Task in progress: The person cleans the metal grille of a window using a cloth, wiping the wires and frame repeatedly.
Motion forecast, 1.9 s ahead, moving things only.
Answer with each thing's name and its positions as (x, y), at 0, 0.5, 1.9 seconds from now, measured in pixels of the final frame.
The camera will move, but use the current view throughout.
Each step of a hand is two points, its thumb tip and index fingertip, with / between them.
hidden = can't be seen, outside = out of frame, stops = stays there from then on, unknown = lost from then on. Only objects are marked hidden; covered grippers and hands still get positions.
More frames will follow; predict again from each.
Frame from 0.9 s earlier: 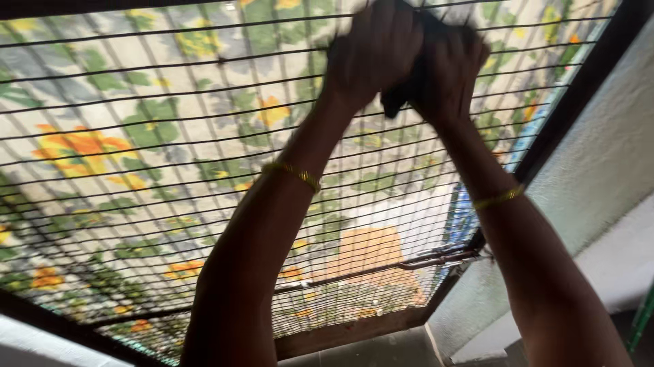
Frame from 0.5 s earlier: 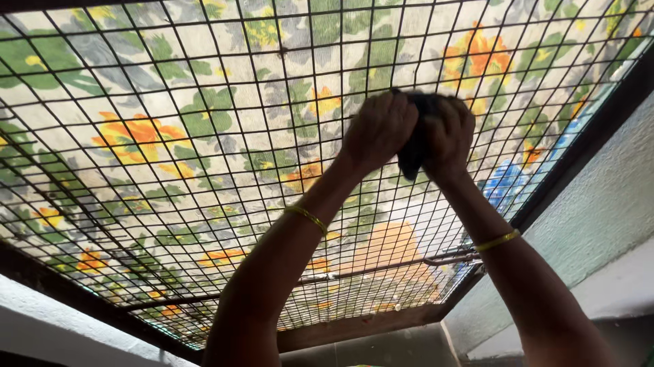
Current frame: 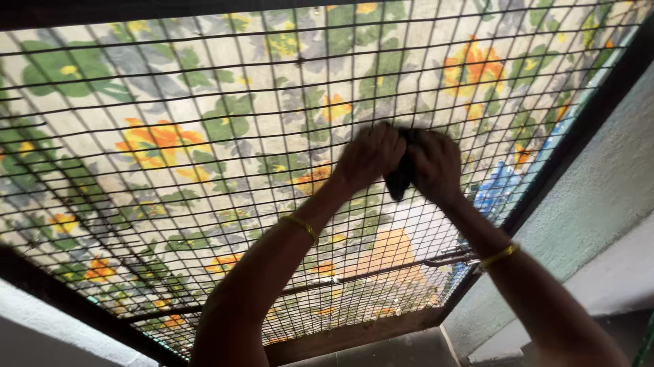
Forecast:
dark cleaning cloth: (404, 160) (328, 55) (211, 82)
left hand: (391, 147)/(389, 147) (308, 38)/(303, 35) (195, 82)/(191, 74)
right hand: (406, 157)/(407, 145) (323, 55)/(331, 40) (219, 88)/(204, 76)

